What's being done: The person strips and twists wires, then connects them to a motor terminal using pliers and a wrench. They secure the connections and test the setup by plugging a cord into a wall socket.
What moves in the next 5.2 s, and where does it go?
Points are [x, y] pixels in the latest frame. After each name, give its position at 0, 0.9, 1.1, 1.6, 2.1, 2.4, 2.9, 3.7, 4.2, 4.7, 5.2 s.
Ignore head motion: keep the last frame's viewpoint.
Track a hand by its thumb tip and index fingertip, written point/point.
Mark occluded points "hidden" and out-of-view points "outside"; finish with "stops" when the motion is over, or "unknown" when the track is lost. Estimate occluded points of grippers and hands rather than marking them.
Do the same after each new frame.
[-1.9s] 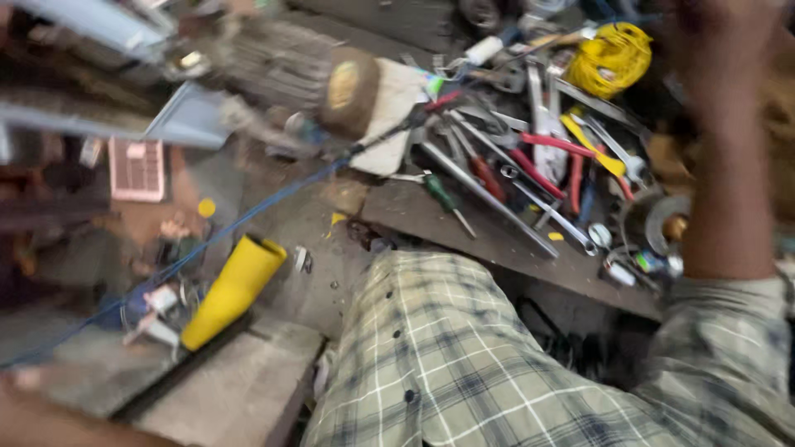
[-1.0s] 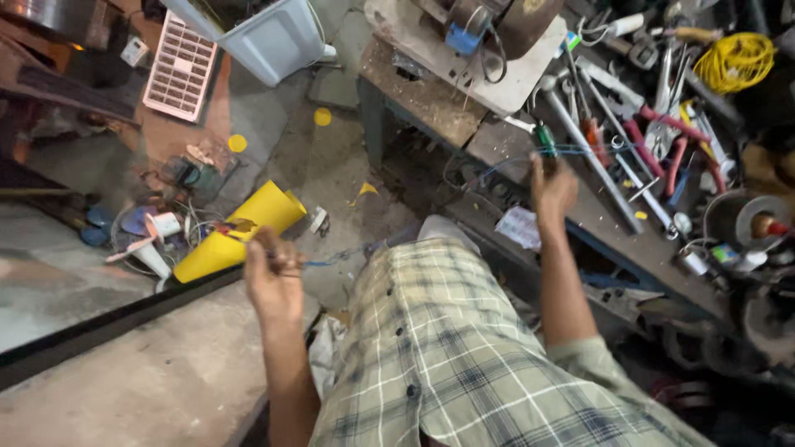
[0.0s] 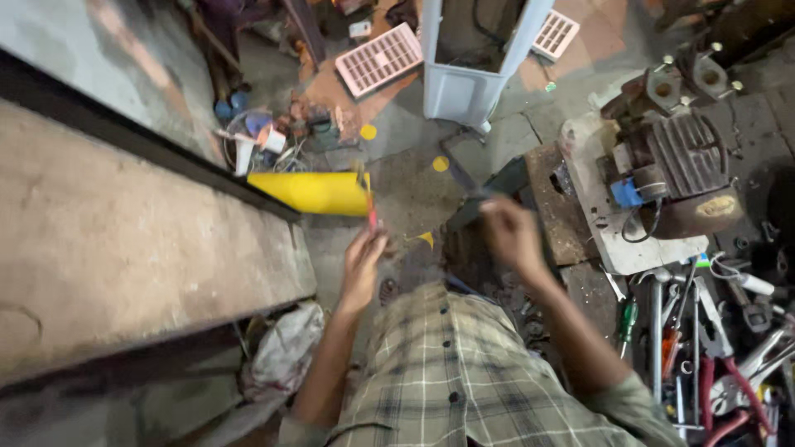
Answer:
blue electrical cord with yellow plug: [404, 255] [390, 217] [354, 232] [358, 226] [366, 233] [370, 264] [274, 289] [314, 292] [312, 268] [314, 265] [317, 293]
left hand: [379, 241]/[383, 227] [289, 206]/[303, 189] [245, 252]/[253, 228] [240, 230]/[219, 208] [190, 185]/[234, 143] [8, 214]/[84, 153] outside outside outside [380, 247]/[383, 236] [373, 208]/[376, 201]
right hand: [503, 212]/[498, 212] [456, 233]/[452, 233] [484, 217]/[483, 213] [502, 205]/[500, 200] [515, 191]/[514, 187] [513, 193]/[513, 190] [498, 206]/[496, 203] [526, 215]/[523, 213] [528, 207]/[528, 205] [505, 223]/[503, 220] [502, 239]/[500, 229]

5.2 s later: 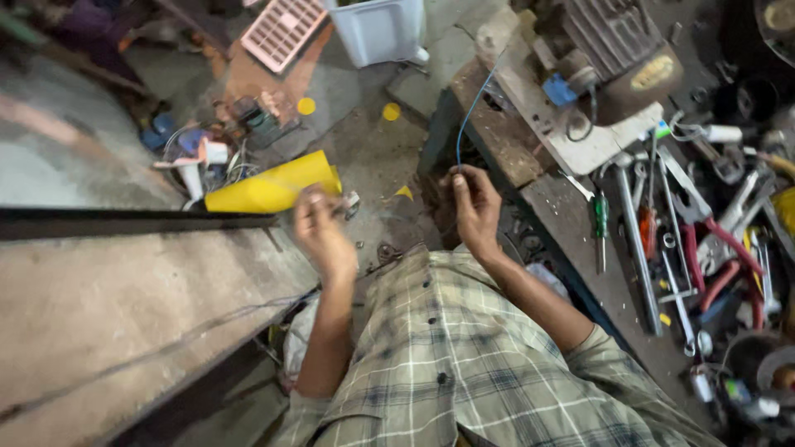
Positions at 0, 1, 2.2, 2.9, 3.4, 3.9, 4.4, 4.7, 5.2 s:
blue electrical cord with yellow plug: [292, 300] [365, 246] [411, 218] [409, 218] [409, 216] [417, 214] [431, 153] [410, 172] [384, 193]
left hand: [316, 197]/[319, 188] [405, 105]/[415, 99] [451, 122]/[464, 111] [459, 129]/[467, 122] [461, 130]/[467, 123] [404, 97]/[404, 101] [429, 124]/[427, 120] [421, 131]/[415, 128] [365, 99]/[359, 100]
right hand: [456, 180]/[451, 170] [599, 257]/[605, 246] [554, 222]/[550, 220] [556, 224]/[552, 223] [556, 224]/[553, 222] [599, 271]/[598, 257] [435, 159]/[435, 151] [416, 159]/[417, 153] [525, 149]/[544, 133]

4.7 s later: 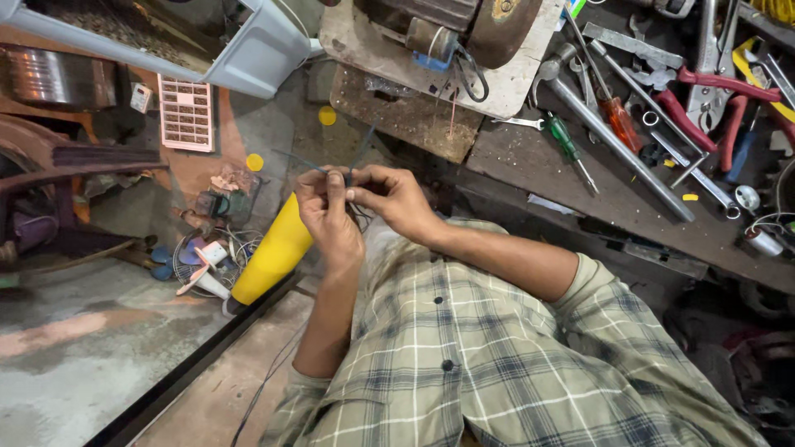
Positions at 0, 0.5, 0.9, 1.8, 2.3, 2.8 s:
blue electrical cord with yellow plug: [354, 214] [345, 243] [336, 237] [338, 240] [334, 243] [344, 238]
left hand: [336, 175]/[328, 175] [269, 176]/[265, 179] [253, 188]/[249, 192] [262, 179]/[257, 182] [252, 188]/[249, 192] [287, 169]/[279, 171]
right hand: [352, 195]/[350, 186] [446, 119]/[453, 93] [490, 63]/outside [493, 60]/outside unknown

